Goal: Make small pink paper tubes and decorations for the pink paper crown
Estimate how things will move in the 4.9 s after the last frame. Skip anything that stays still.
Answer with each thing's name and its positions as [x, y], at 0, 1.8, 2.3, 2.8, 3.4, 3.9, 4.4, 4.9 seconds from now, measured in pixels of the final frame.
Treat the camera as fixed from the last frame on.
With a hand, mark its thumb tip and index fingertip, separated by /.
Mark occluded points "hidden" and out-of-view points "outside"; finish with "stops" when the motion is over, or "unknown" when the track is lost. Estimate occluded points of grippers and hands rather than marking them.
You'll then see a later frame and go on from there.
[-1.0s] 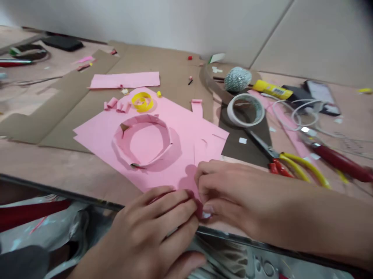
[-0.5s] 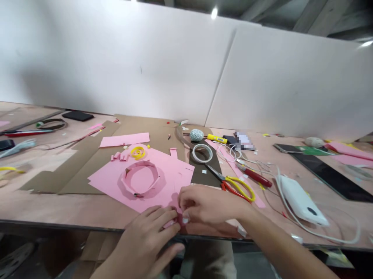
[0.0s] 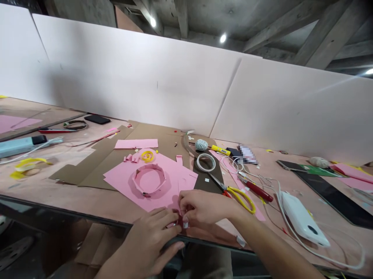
long pink paper strip: [181, 181] [181, 182] [181, 185] [180, 188] [177, 185] [182, 180] [193, 160] [192, 158]
left hand: [181, 241]/[185, 233] [183, 241]/[185, 235] [183, 244]/[188, 232] [181, 242]/[189, 232] [180, 233]/[186, 228] [178, 203]/[182, 211] [193, 169]/[193, 173] [191, 168]/[188, 175]
right hand: [187, 220]/[186, 220] [186, 216]/[185, 217] [186, 210]/[185, 197] [185, 207]/[188, 199] [187, 204]/[183, 197] [194, 197]/[191, 198] [193, 163]/[195, 172] [192, 166]/[190, 174]

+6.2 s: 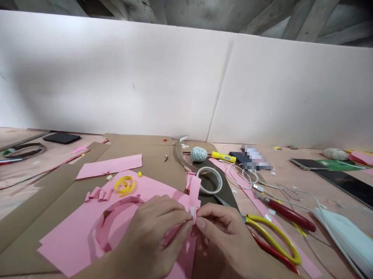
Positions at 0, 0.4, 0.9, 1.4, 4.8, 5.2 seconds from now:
long pink paper strip: [195, 186] [203, 185] [204, 189] [197, 196] [222, 189] [220, 191]
left hand: [185, 220]/[192, 231] [186, 221]/[196, 230] [187, 219]/[197, 231] [194, 216]/[188, 222] unknown
right hand: [194, 219]/[193, 228] [192, 228]/[195, 232] [189, 224]/[195, 232] [199, 224]/[196, 234] [206, 204]/[201, 208] [205, 207]/[196, 203]

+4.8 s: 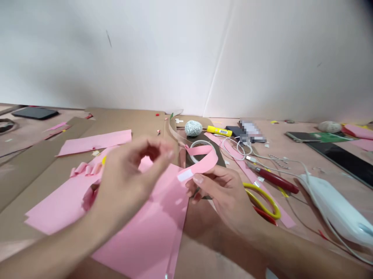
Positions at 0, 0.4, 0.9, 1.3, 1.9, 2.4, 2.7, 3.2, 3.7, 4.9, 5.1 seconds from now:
long pink paper strip: [211, 158] [209, 160] [206, 166] [207, 166] [207, 165] [207, 165] [207, 165] [206, 164] [204, 164] [206, 151] [204, 148]
right hand: [193, 174]/[188, 178] [192, 176]/[183, 174] [186, 185]/[180, 180] [187, 182]/[180, 181] [186, 183]/[179, 182] [186, 182]/[179, 180] [186, 182]/[179, 179] [183, 185]/[178, 178] [185, 183]/[176, 180] [188, 179]/[187, 182] [190, 170]/[188, 179]

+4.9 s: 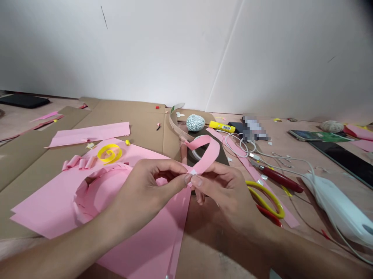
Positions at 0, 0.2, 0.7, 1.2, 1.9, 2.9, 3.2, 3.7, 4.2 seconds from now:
long pink paper strip: [213, 147] [211, 144] [193, 117] [186, 122] [183, 125] [199, 127] [199, 127] [197, 126] [194, 129]
left hand: [193, 176]/[199, 182] [190, 169]/[192, 182] [178, 139]/[178, 151] [179, 147]/[178, 160] [176, 154]/[178, 158] [178, 160]/[186, 162] [178, 159]/[186, 161] [178, 160]/[186, 164] [178, 163]/[185, 165]
right hand: [193, 177]/[191, 180] [194, 167]/[191, 177] [185, 138]/[181, 150] [180, 145]/[181, 155] [177, 151]/[178, 162] [178, 158]/[179, 168] [178, 158]/[179, 167] [179, 159]/[181, 169] [179, 161]/[180, 169]

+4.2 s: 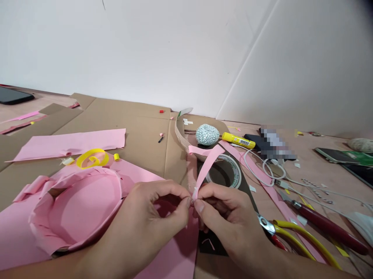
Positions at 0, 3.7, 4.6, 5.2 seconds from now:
long pink paper strip: [215, 152] [146, 262] [170, 272] [160, 277]
pink paper crown ring: [78, 208] [45, 202] [53, 193] [53, 193]
left hand: [191, 202]/[201, 208] [166, 161]/[160, 163] [193, 207]/[185, 176] [180, 191]/[171, 176]

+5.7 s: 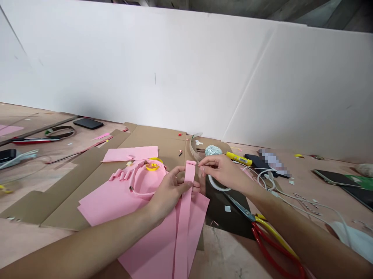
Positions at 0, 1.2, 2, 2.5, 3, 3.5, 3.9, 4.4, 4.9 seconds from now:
long pink paper strip: [184, 219] [187, 220] [190, 220] [189, 219] [186, 215] [190, 219] [191, 202] [187, 205] [187, 207]
left hand: [198, 181]/[194, 172] [186, 171]/[186, 174] [185, 170]/[186, 173] [184, 169]/[185, 172] [181, 164]/[180, 174] [185, 166]/[185, 172] [187, 162]/[185, 163] [184, 163]/[186, 169] [187, 165]/[186, 168]
right hand: [202, 168]/[197, 170] [192, 171]/[188, 176] [196, 169]/[192, 175] [196, 171]/[190, 176] [194, 175]/[193, 175] [184, 168]/[185, 171] [186, 163]/[185, 165] stops

